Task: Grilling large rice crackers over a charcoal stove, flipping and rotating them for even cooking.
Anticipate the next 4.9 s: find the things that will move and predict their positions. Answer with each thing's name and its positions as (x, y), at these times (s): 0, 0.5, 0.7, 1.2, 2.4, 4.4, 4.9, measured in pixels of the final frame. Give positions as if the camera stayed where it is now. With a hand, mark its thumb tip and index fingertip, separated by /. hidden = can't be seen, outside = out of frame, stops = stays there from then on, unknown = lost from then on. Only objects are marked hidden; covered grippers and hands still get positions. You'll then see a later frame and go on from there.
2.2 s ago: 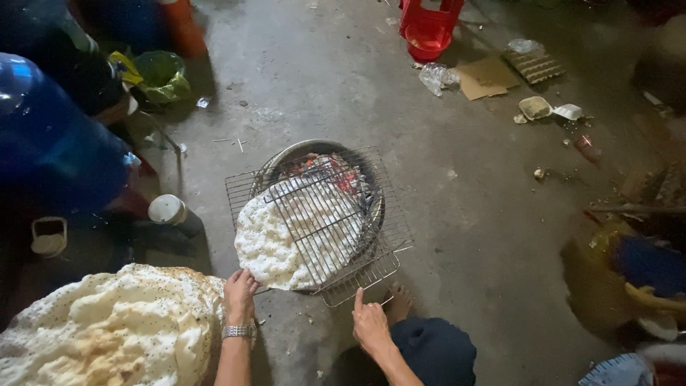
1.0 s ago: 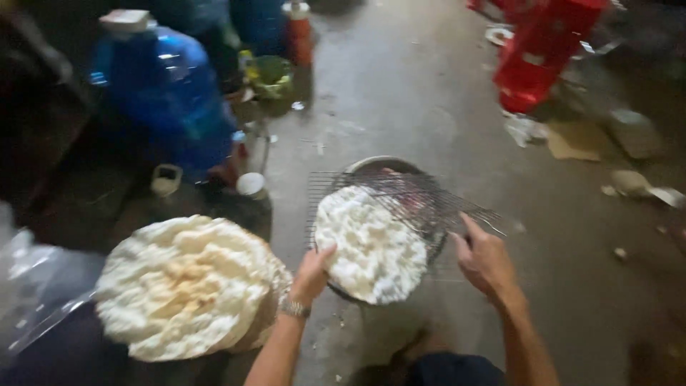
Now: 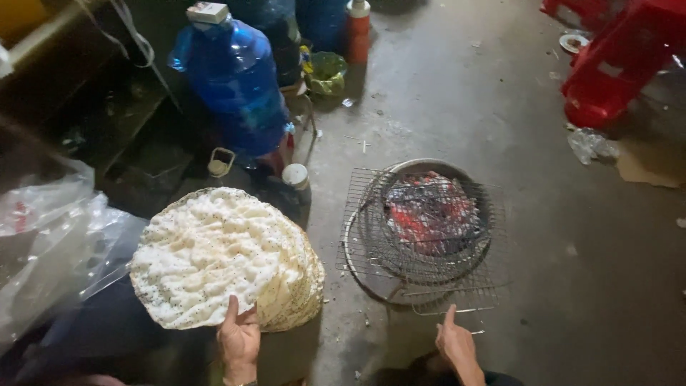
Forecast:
puffed white rice cracker: (212, 258) (218, 252) (222, 247) (224, 253) stops
left hand: (232, 301)/(240, 298) (239, 301)/(260, 293) (243, 301)/(255, 285) (268, 312)/(286, 313) outside unknown
right hand: (439, 330)/(456, 306) (429, 331)/(448, 308) (428, 331)/(447, 308) (428, 333)/(447, 308) (468, 310)/(487, 296) (458, 310)/(462, 310) (440, 320)/(446, 316)

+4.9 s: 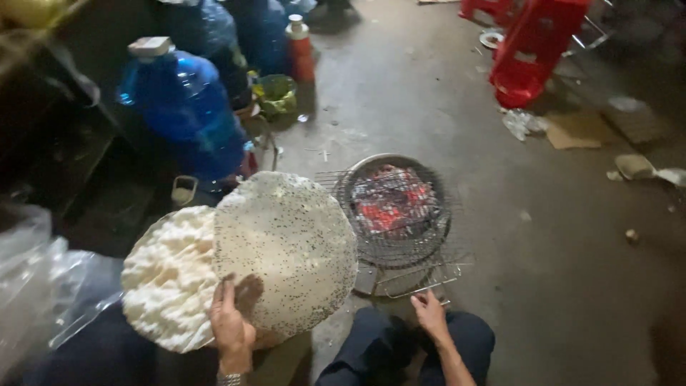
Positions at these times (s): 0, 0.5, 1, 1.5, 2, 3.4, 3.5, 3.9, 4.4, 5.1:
translucent sesame rice cracker: (285, 255) (388, 274) (450, 301) (440, 316) (423, 288) (364, 302) (350, 299) (311, 269) (371, 234) (389, 209)
wire grill rack with handle: (401, 222) (401, 222) (401, 222) (401, 222) (401, 222) (401, 222) (401, 222) (400, 224) (406, 199) (390, 225)
left hand: (229, 283)/(234, 274) (297, 275)/(303, 268) (353, 300)/(356, 288) (445, 344)/(454, 315) (449, 330)/(456, 312) (319, 337)/(319, 321) (310, 335)/(308, 319) (283, 312)/(276, 310) (346, 269)/(345, 268) (353, 294)/(356, 288)
right hand: (414, 300)/(419, 295) (429, 286)/(435, 270) (450, 286)/(441, 269) (485, 317)/(484, 296) (509, 305)/(510, 301) (411, 314)/(405, 307) (421, 309)/(411, 310) (440, 302)/(433, 303) (463, 243)/(461, 239) (423, 307)/(424, 304)

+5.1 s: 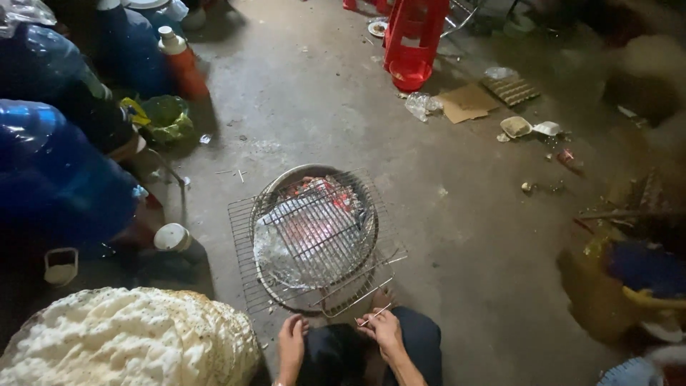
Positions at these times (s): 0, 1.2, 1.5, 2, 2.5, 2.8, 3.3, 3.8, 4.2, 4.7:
left hand: (299, 323)/(302, 315) (257, 316)/(257, 312) (246, 300)/(249, 298) (249, 279)/(254, 279) (326, 347)/(322, 334) (320, 362)/(316, 352) (317, 370)/(309, 349) outside/(309, 374) outside/(313, 379) outside
right hand: (371, 316)/(372, 310) (375, 326)/(379, 308) (372, 319)/(381, 310) (374, 316)/(384, 310) (378, 314)/(387, 306) (386, 315)/(393, 305) (392, 313)/(400, 307) (399, 314)/(404, 307) (405, 314)/(412, 307) (381, 306)/(382, 290)

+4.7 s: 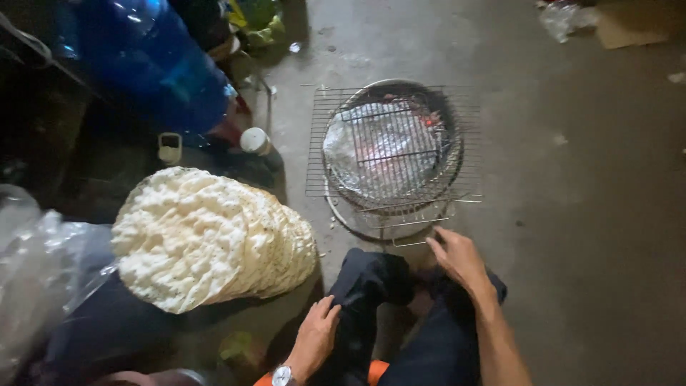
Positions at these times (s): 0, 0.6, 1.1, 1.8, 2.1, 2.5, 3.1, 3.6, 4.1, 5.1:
left hand: (337, 324)/(340, 309) (239, 252)/(212, 221) (261, 240)/(246, 215) (285, 253)/(286, 237) (273, 259)/(272, 237) (278, 272)/(279, 254) (295, 274)/(297, 258) (299, 269)/(304, 252) (302, 268)/(309, 249) (333, 260)/(341, 234)
right hand: (431, 244)/(437, 230) (390, 223)/(390, 212) (388, 225)/(389, 210) (390, 220)/(391, 206) (387, 223)/(388, 208) (386, 224)/(387, 208) (386, 221)/(386, 207) (385, 224)/(385, 209) (384, 225)/(384, 211) (400, 226)/(402, 215)

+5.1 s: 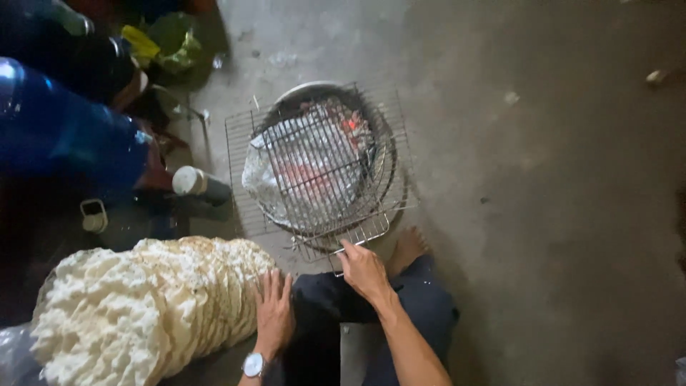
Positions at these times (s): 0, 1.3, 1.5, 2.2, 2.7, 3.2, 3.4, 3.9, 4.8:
translucent sesame rice cracker: (302, 173) (302, 173) (302, 173) (302, 173) (302, 173) (302, 173) (302, 173) (302, 173) (266, 190)
wire grill rack with handle: (319, 177) (316, 187) (319, 187) (325, 186) (327, 187) (324, 183) (324, 181) (297, 176) (255, 131)
left hand: (289, 305)/(289, 276) (304, 316)/(302, 302) (304, 315)/(302, 300) (304, 312)/(301, 297) (300, 313)/(300, 300) (301, 309)/(300, 296) (300, 304)/(299, 281) (309, 247)/(290, 223) (255, 207)/(261, 187)
right hand: (341, 256)/(342, 244) (353, 290)/(353, 275) (354, 289)/(355, 277) (356, 286)/(358, 276) (356, 286)/(358, 278) (355, 284)/(356, 275) (353, 280)/(354, 272) (336, 265)/(324, 237) (289, 136)/(277, 100)

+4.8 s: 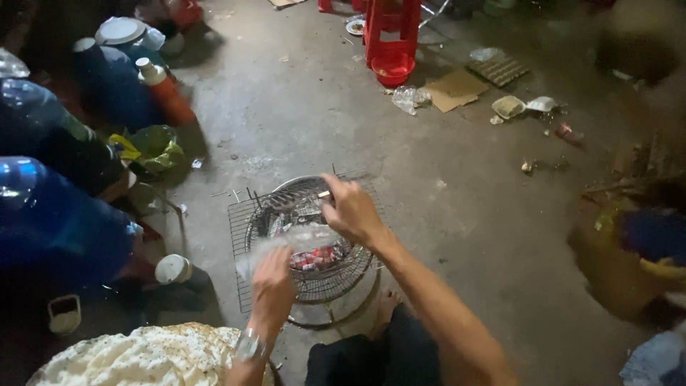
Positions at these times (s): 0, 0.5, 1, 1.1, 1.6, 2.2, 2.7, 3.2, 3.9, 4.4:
translucent sesame rice cracker: (293, 248) (302, 257) (306, 255) (306, 255) (306, 255) (307, 256) (301, 244) (307, 247) (289, 256) (291, 253)
wire grill rack with handle: (300, 198) (306, 226) (317, 244) (317, 246) (317, 245) (317, 246) (313, 226) (308, 192) (318, 249) (318, 245)
left hand: (283, 263)/(292, 244) (278, 291)/(275, 290) (272, 310)/(268, 305) (275, 318)/(268, 307) (300, 311)/(288, 282) (295, 307)/(289, 283) (287, 272)/(288, 263) (279, 276)/(284, 279) (249, 281)/(252, 284) (292, 311)/(279, 282)
right hand: (327, 201)/(319, 176) (335, 256)/(336, 222) (356, 322)/(353, 296) (351, 320)/(352, 296) (353, 325)/(353, 300) (358, 328)/(353, 301) (367, 272)/(353, 235) (335, 186)/(331, 164) (357, 330)/(354, 303) (359, 326)/(355, 300)

